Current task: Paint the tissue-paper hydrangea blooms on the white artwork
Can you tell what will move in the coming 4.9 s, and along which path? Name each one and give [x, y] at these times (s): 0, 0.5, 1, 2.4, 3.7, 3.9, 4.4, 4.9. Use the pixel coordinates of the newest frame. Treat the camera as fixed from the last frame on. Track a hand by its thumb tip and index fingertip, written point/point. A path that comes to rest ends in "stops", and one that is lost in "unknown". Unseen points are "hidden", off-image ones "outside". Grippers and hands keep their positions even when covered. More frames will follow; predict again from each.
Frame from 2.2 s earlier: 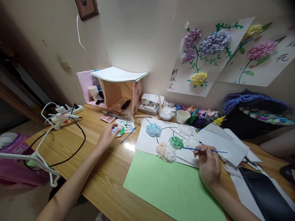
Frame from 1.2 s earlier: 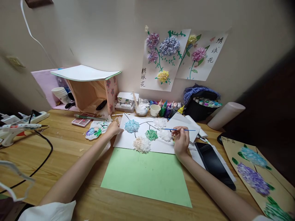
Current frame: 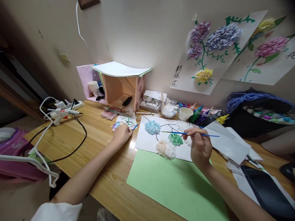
blue paintbrush with pale tip: [191, 134] [193, 132] [193, 134] [182, 135] [176, 135] [182, 133] [182, 137] [193, 148]
thin blue paintbrush: [134, 128] [109, 116] [109, 128] stops
small flower-shaped paint palette: [118, 126] [118, 126] [120, 128] [150, 139] [150, 138] [150, 138] stops
left hand: [131, 132]/[129, 134] [109, 122]/[108, 125] [115, 126]/[110, 133] [149, 135]/[143, 136] [147, 135]/[145, 136] stops
right hand: [196, 133]/[188, 136] [198, 132]/[191, 135] [196, 133]/[190, 136] [186, 135]/[180, 136] [179, 136]/[173, 136] [184, 135]/[176, 135] [189, 138]/[182, 139] [198, 145]/[190, 151]

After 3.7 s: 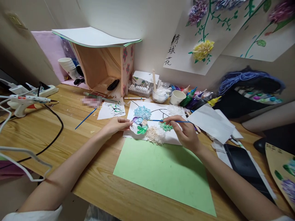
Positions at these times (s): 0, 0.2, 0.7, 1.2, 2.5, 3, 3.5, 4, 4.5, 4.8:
blue paintbrush with pale tip: [168, 121] [174, 119] [174, 124] [186, 134] [188, 125] [176, 127] [192, 131] [183, 134] [186, 128] [177, 129]
small flower-shaped paint palette: [139, 126] [140, 126] [144, 128] [145, 126] [146, 128] stops
right hand: [171, 123]/[163, 123] [176, 121]/[168, 121] [182, 124]/[174, 126] [191, 132]/[182, 138] [195, 124]/[183, 127] [181, 128]/[172, 128] [200, 126]/[188, 134] [188, 131]/[180, 137] [191, 129]/[180, 130] [181, 131]/[171, 131]

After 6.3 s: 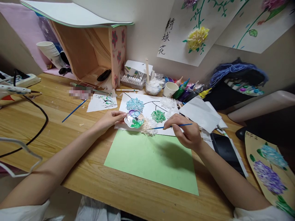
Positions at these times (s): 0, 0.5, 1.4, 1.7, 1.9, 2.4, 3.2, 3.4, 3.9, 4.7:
blue paintbrush with pale tip: [169, 126] [166, 127] [167, 129] [166, 121] [164, 120] [170, 119] [170, 131] [167, 132] [167, 133] [163, 123]
right hand: [170, 125]/[164, 130] [169, 126]/[163, 130] [170, 127]/[164, 132] [171, 123]/[162, 123] [167, 122]/[159, 123] [174, 120]/[165, 121] [171, 130]/[165, 134] [169, 132]/[164, 136] [169, 132]/[164, 136] [166, 126]/[159, 126]

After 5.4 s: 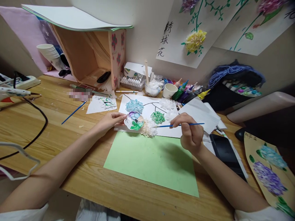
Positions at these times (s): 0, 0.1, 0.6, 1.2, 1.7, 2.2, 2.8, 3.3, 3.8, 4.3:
blue paintbrush with pale tip: [177, 125] [175, 126] [172, 126] [170, 127] [173, 126] [173, 126] [163, 123] [174, 126] [169, 127] [170, 128]
right hand: [182, 124]/[172, 128] [181, 124]/[171, 128] [175, 124]/[168, 129] [173, 125]/[167, 130] [174, 124]/[168, 129] [176, 125]/[168, 128] [168, 124]/[160, 123] [178, 124]/[170, 128] [173, 126]/[166, 130] [173, 127]/[167, 131]

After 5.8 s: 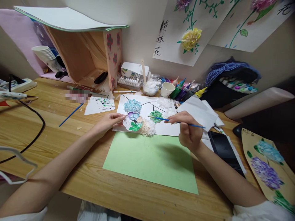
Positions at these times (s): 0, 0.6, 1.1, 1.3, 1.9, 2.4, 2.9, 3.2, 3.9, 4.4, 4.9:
blue paintbrush with pale tip: [176, 122] [171, 123] [171, 122] [170, 122] [169, 123] [175, 123] [163, 124] [176, 123] [170, 123] [171, 121] [173, 120]
right hand: [180, 124]/[169, 124] [174, 122]/[167, 125] [173, 121]/[166, 125] [174, 122]/[166, 126] [172, 122]/[166, 126] [179, 123]/[170, 125] [167, 127]/[159, 126] [180, 122]/[170, 124] [173, 120]/[165, 124] [175, 118]/[167, 123] [176, 116]/[169, 121]

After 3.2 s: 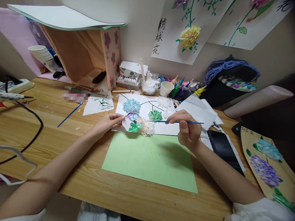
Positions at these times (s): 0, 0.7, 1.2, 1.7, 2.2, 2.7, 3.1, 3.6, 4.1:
blue paintbrush with pale tip: [174, 122] [169, 122] [170, 120] [172, 119] [172, 115] [171, 115] [171, 114] [168, 111] [163, 118]
right hand: [178, 122]/[169, 124] [172, 120]/[164, 124] [174, 117]/[166, 123] [175, 115]/[167, 121] [178, 110]/[169, 117] [176, 110]/[168, 117] [178, 106]/[169, 114] [179, 106]/[170, 110] [169, 116]/[161, 118]

